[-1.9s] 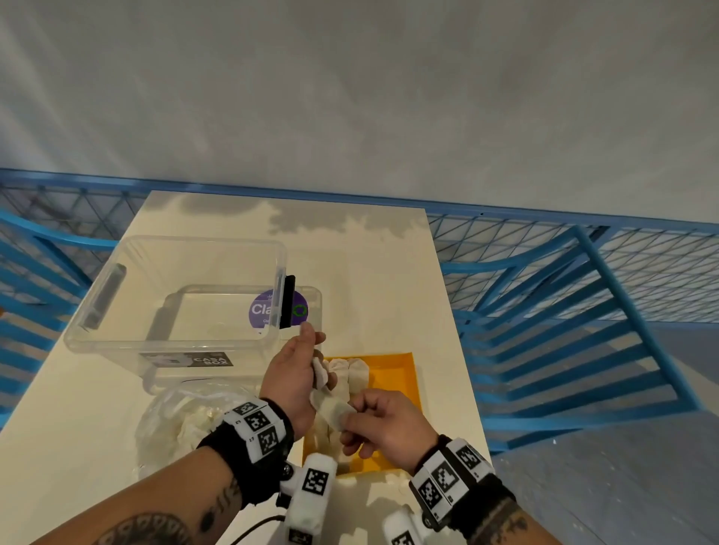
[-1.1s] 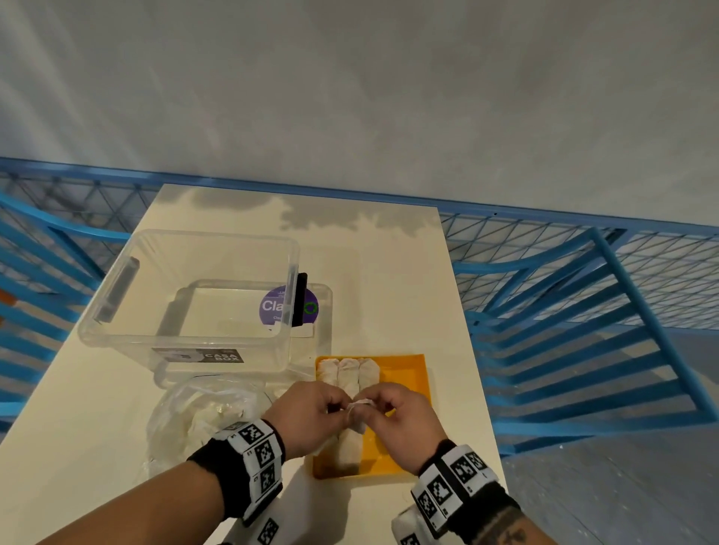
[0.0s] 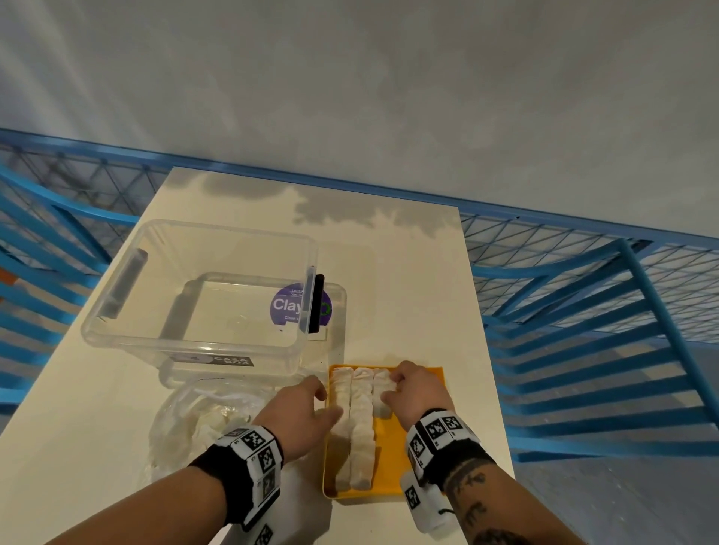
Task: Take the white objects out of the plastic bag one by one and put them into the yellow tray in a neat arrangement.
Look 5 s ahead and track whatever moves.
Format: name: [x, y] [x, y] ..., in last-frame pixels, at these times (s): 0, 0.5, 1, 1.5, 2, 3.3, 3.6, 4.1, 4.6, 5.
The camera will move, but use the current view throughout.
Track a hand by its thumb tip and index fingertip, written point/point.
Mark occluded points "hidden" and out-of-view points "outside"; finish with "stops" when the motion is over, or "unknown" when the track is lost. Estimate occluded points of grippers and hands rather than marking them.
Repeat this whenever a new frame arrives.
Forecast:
small white pouch: hidden [364, 406] [386, 411] [383, 437] [389, 439] [384, 419] stops
left hand: [339, 404]/[326, 396] [360, 364]/[370, 384] [379, 424]/[375, 417] [392, 443]/[389, 448] [331, 406]/[339, 372] [326, 406]/[334, 378] [226, 409]/[236, 406] [231, 461]/[225, 429] [230, 409]/[217, 424] [215, 407]/[213, 408]
right hand: [386, 391]/[392, 377] [369, 409]/[373, 416] [407, 408]/[407, 405] [385, 430]/[382, 420] [394, 426]/[389, 423] [377, 459]/[381, 462] [383, 494]/[383, 493] [371, 479]/[385, 497] [385, 494]/[381, 492] [381, 491]/[384, 495]

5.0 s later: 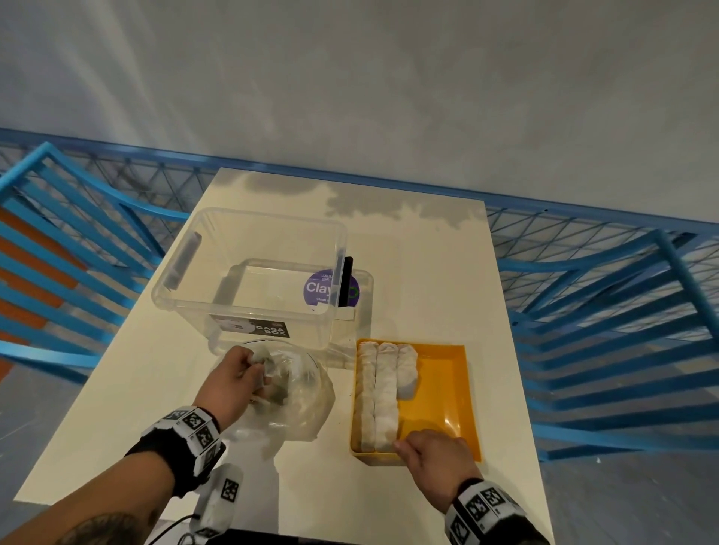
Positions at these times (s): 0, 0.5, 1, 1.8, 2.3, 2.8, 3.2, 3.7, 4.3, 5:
small white pouch: hidden hidden [376, 380] [419, 353] [403, 379] [411, 413] [406, 392] [406, 398] hidden hidden
bunch of white pouches: [264, 369] [288, 345] [362, 337] [375, 369] [360, 371] [348, 374] [347, 375] [347, 371] hidden hidden
small white pouch: hidden hidden hidden hidden hidden hidden hidden hidden [394, 353] [406, 372]
left hand: [257, 368]/[255, 369] [284, 342]/[288, 344] [358, 329]/[363, 331] [385, 341]/[385, 348] [402, 380]/[402, 381] [366, 380]/[354, 362] [364, 383]/[353, 363] [364, 378]/[355, 360] [396, 333]/[404, 339] [411, 378]/[409, 386]
right hand: [403, 443]/[407, 457] [390, 427]/[391, 424] [367, 387]/[375, 382] [414, 359]/[415, 363] [401, 383]/[404, 374] [413, 405]/[412, 402] [407, 382]/[407, 378] [409, 380]/[418, 376] [398, 358]/[401, 367] [405, 368]/[403, 363]

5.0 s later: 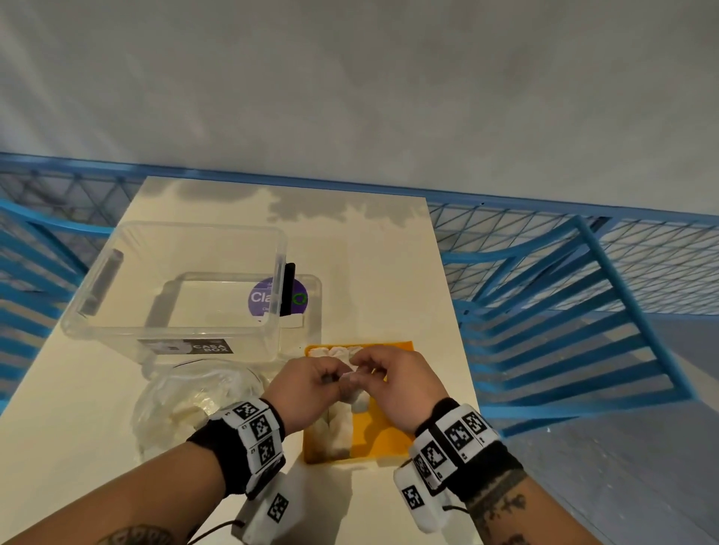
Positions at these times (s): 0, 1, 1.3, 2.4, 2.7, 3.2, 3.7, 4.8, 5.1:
small white pouch: [352, 376] [360, 409] [361, 411] hidden hidden hidden hidden hidden hidden
small white pouch: hidden hidden hidden [358, 361] [352, 377] [370, 440] [363, 422] hidden hidden
small white pouch: hidden hidden hidden hidden hidden hidden hidden [352, 372] [366, 390]
left hand: [357, 382]/[356, 389] [312, 389]/[301, 374] [310, 362]/[309, 374] [347, 363]/[347, 368] [351, 379]/[346, 383] [309, 383]/[310, 369] [305, 398]/[309, 366] [362, 391]/[352, 332] [366, 403]/[371, 340]
right hand: [350, 372]/[348, 367] [363, 393]/[360, 389] [360, 392]/[360, 383] [368, 370]/[371, 377] [355, 378]/[358, 361] [373, 428]/[366, 422] [364, 404]/[365, 400] [361, 381]/[364, 383] [361, 387]/[362, 381]

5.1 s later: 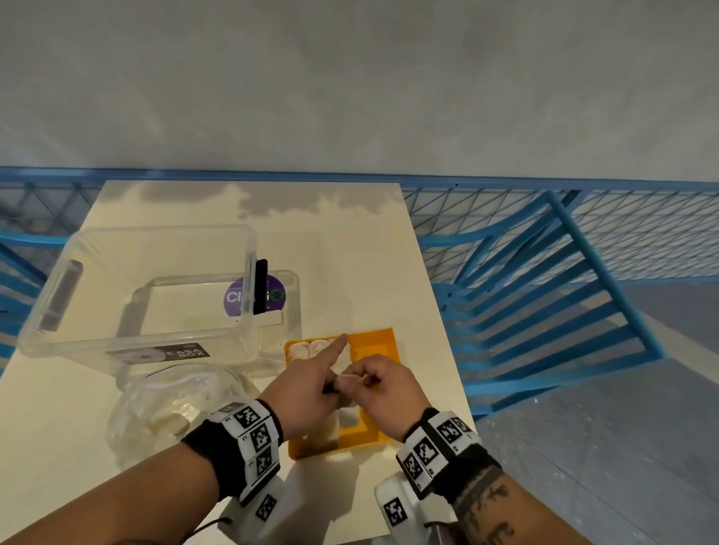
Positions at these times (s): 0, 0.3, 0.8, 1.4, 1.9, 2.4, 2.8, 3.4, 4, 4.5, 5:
small white pouch: [346, 380] [348, 386] [351, 428] [349, 431] [345, 424] [345, 424] [345, 424] hidden hidden hidden hidden
small white pouch: hidden hidden hidden hidden hidden hidden hidden hidden hidden [251, 378] [315, 335]
bunch of white pouches: hidden hidden hidden hidden hidden hidden hidden [212, 408] [181, 384] [251, 354] [269, 370]
left hand: [347, 393]/[348, 330] [334, 390]/[338, 348] [295, 410]/[295, 375] [296, 404]/[297, 376] [171, 417]/[168, 403] [214, 408]/[213, 378] [245, 436]/[230, 386] [219, 417]/[219, 408] [191, 345]/[195, 375] [254, 342]/[255, 357] [288, 329]/[282, 352]
right hand: [340, 378]/[341, 371] [348, 380]/[351, 379] [350, 417]/[347, 415] [343, 411]/[354, 394] [325, 450]/[348, 451] [325, 448]/[348, 457] [325, 449]/[347, 458] [327, 446]/[350, 454] [320, 436]/[336, 444] [238, 393]/[247, 387] [320, 340]/[330, 336]

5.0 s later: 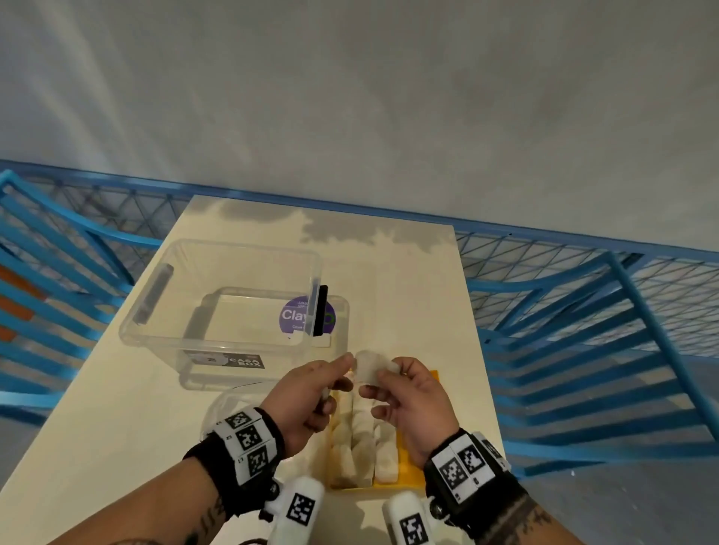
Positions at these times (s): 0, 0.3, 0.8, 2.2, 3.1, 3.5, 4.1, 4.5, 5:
small white pouch: [372, 367] [384, 377] [385, 419] [398, 388] stops
small white pouch: hidden hidden hidden hidden [366, 393] [405, 413] [402, 400] [402, 395] hidden
small white pouch: hidden hidden hidden hidden hidden [315, 395] [320, 395] [329, 393] [347, 404]
left hand: [350, 357]/[340, 379] [370, 371]/[371, 377] [374, 399]/[375, 388] [351, 383]/[336, 377] [362, 391]/[358, 398] [331, 391]/[322, 390] [342, 413]/[326, 389] [335, 406]/[340, 375] [360, 418]/[355, 365]
right hand: [377, 373]/[387, 371] [380, 382]/[385, 378] [390, 414]/[390, 415] [400, 376]/[407, 376] [376, 384]/[378, 381] [418, 406]/[412, 403] [416, 386]/[406, 386] [402, 379]/[408, 378] [360, 400]/[366, 405]

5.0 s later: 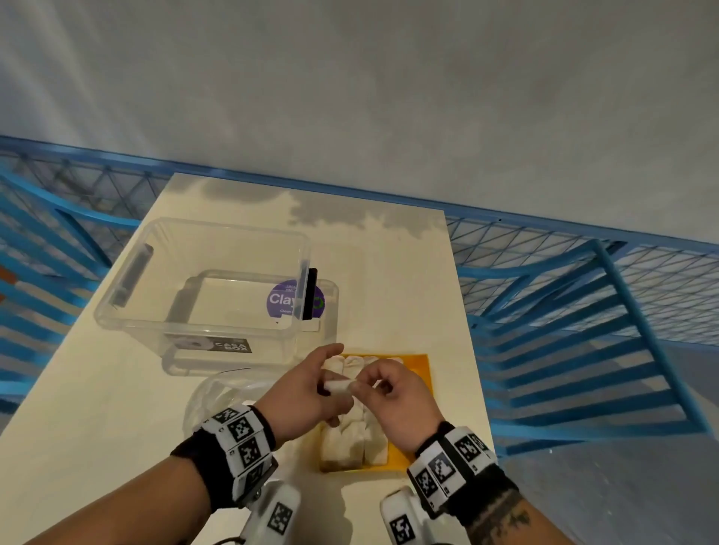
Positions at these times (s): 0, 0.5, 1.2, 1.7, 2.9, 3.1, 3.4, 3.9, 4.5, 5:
clear plastic bag: [227, 398] [227, 398] [227, 398] [227, 398] [232, 433] [211, 429] [219, 433] [237, 420] stops
small white pouch: [338, 388] [352, 373] [397, 396] [391, 397] [389, 398] [389, 398] [389, 398] [389, 398] [389, 398] hidden
bunch of white pouches: hidden hidden hidden hidden hidden hidden hidden hidden [266, 409] [299, 371]
left hand: [351, 401]/[346, 349] [346, 386]/[349, 380] [341, 400]/[340, 382] [332, 418]/[332, 382] [202, 453]/[187, 445] [189, 447]/[185, 425] [197, 425]/[184, 395] [255, 437]/[270, 401] [270, 403]/[255, 411] [320, 373]/[321, 376]
right hand: [352, 384]/[358, 389] [361, 396]/[364, 397] [396, 395]/[395, 394] [398, 377]/[395, 377] [268, 416]/[298, 372] [279, 393]/[287, 376] [282, 408]/[298, 384] [331, 473]/[344, 452] [352, 465]/[351, 463] [349, 402]/[347, 397]

